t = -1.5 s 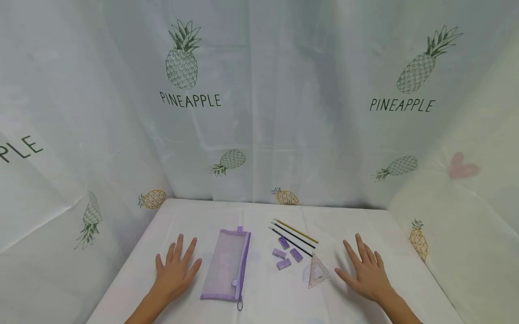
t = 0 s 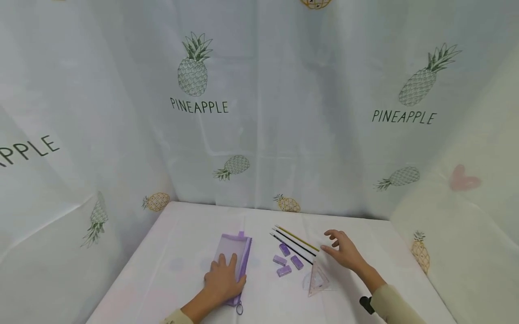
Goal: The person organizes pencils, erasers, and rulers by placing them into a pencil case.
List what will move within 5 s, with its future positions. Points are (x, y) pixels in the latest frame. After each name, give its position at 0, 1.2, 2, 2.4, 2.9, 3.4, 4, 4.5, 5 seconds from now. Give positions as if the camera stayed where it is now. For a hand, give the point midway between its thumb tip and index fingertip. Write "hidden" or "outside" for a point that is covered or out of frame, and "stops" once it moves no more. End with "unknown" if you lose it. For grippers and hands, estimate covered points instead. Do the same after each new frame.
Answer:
yellow pencil: (298, 238) (298, 238) (296, 237) (296, 238) (296, 235) (300, 234) (292, 233) (282, 239) (275, 247)
right hand: (327, 244) (318, 251) (316, 252) (317, 252) (318, 249) (324, 251) (311, 252) (300, 260) (293, 269)

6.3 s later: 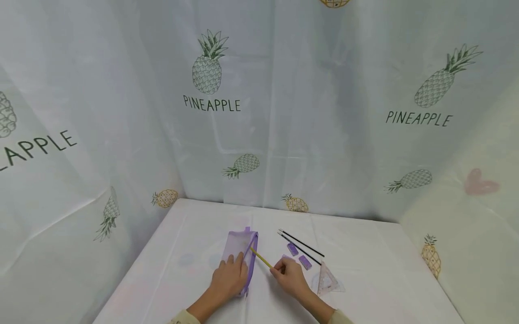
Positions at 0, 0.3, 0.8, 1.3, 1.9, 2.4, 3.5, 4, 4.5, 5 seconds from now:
yellow pencil: (259, 257) (254, 254) (243, 255) (238, 255) (234, 254) stops
right hand: (273, 276) (265, 274) (251, 271) (243, 276) (241, 288) (250, 278) (259, 285) (280, 275) (302, 265) (317, 253)

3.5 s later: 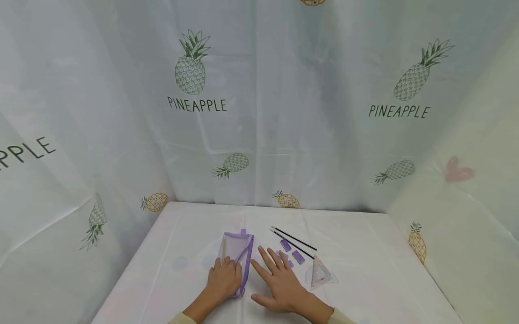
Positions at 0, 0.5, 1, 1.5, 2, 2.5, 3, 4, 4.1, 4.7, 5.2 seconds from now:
black striped pencil: (295, 238) (295, 238) (295, 238) (295, 238) (295, 238) (295, 238) (295, 238) (295, 236) (296, 235) (301, 233) (300, 227)
right hand: (252, 282) (272, 271) (294, 260) (309, 247) (314, 242) (313, 244) (313, 246) (312, 250) (313, 250) (319, 249) (316, 245)

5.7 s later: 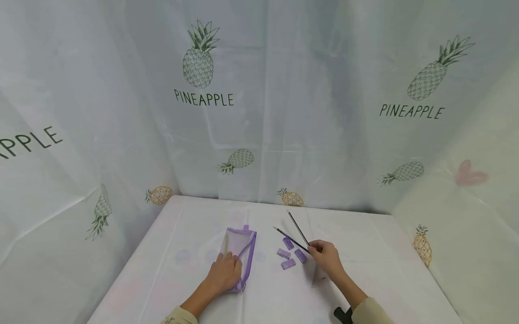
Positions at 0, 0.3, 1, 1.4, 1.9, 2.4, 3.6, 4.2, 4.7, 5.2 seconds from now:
black striped pencil: (299, 229) (291, 232) (276, 247) (266, 252) (252, 251) (242, 249) (229, 251) stops
right hand: (311, 251) (303, 254) (287, 270) (278, 276) (259, 271) (249, 268) (249, 267) (249, 278) (260, 276) (277, 263)

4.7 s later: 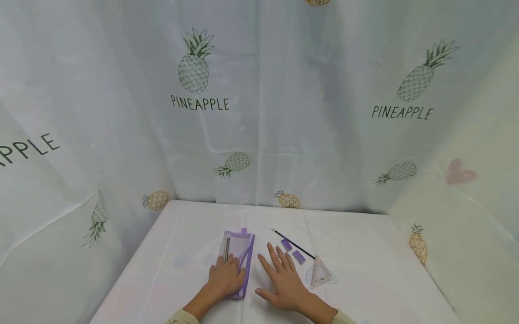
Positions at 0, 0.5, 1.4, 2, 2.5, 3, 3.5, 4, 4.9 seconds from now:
solid black pencil: (294, 244) (294, 244) (294, 244) (294, 244) (294, 244) (292, 242) (296, 237) (309, 231) (293, 229)
right hand: (258, 277) (275, 265) (304, 249) (314, 243) (313, 256) (313, 255) (317, 252) (327, 249) (305, 248)

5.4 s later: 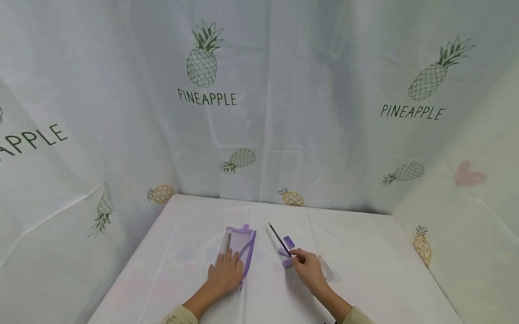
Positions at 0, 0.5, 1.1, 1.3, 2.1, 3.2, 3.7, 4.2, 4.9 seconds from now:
solid black pencil: (280, 240) (266, 252) (243, 251) (242, 250) (233, 248) stops
right hand: (292, 261) (278, 271) (252, 269) (247, 268) (249, 273) (249, 280) (256, 269) (283, 242) (291, 245)

